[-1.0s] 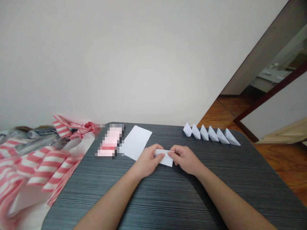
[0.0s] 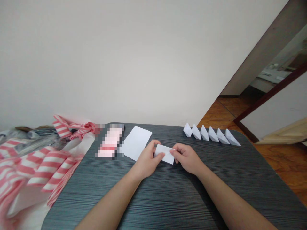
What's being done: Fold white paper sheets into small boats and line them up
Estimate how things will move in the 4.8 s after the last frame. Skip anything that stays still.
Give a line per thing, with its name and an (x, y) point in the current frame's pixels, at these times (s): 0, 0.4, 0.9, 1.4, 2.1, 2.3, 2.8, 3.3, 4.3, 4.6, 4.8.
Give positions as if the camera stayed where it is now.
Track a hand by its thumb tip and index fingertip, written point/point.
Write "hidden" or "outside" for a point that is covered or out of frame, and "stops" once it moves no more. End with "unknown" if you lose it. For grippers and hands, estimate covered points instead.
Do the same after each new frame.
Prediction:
left hand: (164, 154)/(163, 148) (165, 155)/(163, 148) (166, 156)/(164, 146) (165, 154)/(162, 146) (163, 151)/(160, 141) (162, 150)/(159, 140) (162, 149)/(167, 153) (165, 153)/(164, 159) (163, 151)/(164, 154) stops
right hand: (171, 151)/(174, 157) (172, 150)/(174, 156) (169, 155)/(172, 161) (171, 151)/(173, 157) (171, 150)/(171, 157) (174, 150)/(167, 146) (174, 150)/(174, 155) (172, 152)/(171, 157) (172, 154)/(164, 152) (172, 155)/(164, 154) (175, 149)/(168, 143)

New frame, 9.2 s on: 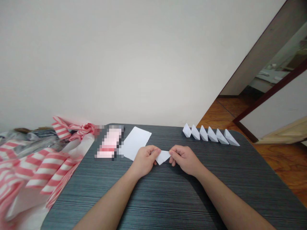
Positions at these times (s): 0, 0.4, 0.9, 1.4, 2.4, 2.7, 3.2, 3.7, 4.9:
folded white paper: (163, 157) (162, 156) (162, 156) (161, 157) (165, 155) (165, 157) (166, 156) (171, 156) (169, 154)
left hand: (161, 150)/(161, 157) (163, 152)/(164, 155) (163, 151)/(164, 154) (163, 152)/(163, 154) (166, 155)/(167, 152) (167, 155)/(169, 157) (170, 159)/(171, 151) (171, 155)/(170, 158) (169, 151)/(169, 155)
right hand: (170, 152)/(171, 160) (170, 153)/(171, 161) (171, 152)/(172, 160) (171, 152)/(172, 160) (171, 152)/(168, 148) (170, 154)/(167, 153) (171, 152)/(169, 153) (173, 152)/(173, 153) (173, 150)/(172, 156)

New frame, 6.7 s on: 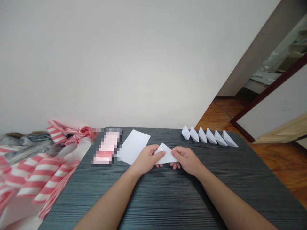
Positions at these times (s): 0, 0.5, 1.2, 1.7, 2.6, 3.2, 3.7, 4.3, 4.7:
right hand: (172, 152)/(171, 159) (170, 156)/(170, 165) (170, 156)/(168, 149) (169, 161)/(168, 156) (169, 162)/(167, 158) (170, 156)/(170, 160) (171, 153)/(171, 157) (170, 156)/(168, 148) (169, 157)/(168, 148)

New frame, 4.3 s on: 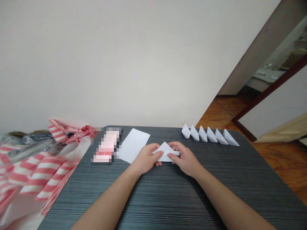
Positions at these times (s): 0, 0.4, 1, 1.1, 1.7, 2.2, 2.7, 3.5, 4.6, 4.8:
folded white paper: (166, 153) (166, 153) (166, 154) (166, 154) (167, 152) (165, 150) (165, 147) (164, 147) (166, 154) (168, 160)
left hand: (165, 152)/(165, 153) (167, 155)/(166, 153) (166, 155)/(166, 154) (166, 154)/(165, 155) (163, 151)/(163, 153) (161, 149)/(161, 150) (158, 146)/(159, 147) (156, 145)/(157, 145) (164, 153)/(166, 146) (157, 145)/(164, 153)
right hand: (169, 155)/(168, 147) (169, 156)/(167, 147) (169, 156)/(170, 159) (169, 156)/(170, 159) (170, 154)/(172, 160) (172, 151)/(173, 158) (172, 148)/(174, 155) (172, 149)/(174, 156) (172, 152)/(170, 152) (172, 152)/(166, 148)

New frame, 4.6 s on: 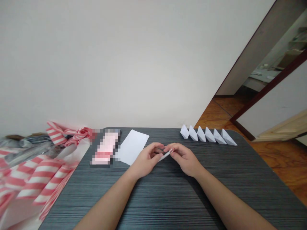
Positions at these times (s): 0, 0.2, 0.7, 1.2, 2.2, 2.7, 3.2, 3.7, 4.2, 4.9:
folded white paper: (165, 155) (167, 160) (165, 153) (164, 153) (162, 151) (161, 152) (162, 147) (164, 146) (164, 146) (163, 151)
left hand: (164, 154)/(166, 147) (157, 147)/(163, 154) (160, 149)/(162, 151) (161, 152)/(161, 153) (162, 151)/(162, 152) (162, 152)/(163, 153) (162, 155)/(160, 143) (162, 153)/(165, 155) (161, 150)/(162, 151) (164, 154)/(164, 151)
right hand: (171, 153)/(169, 153) (171, 152)/(166, 149) (170, 152)/(168, 149) (169, 153)/(168, 150) (172, 159)/(165, 156) (169, 160)/(163, 157) (171, 153)/(166, 154) (171, 153)/(166, 153) (172, 151)/(173, 150) (171, 154)/(168, 149)

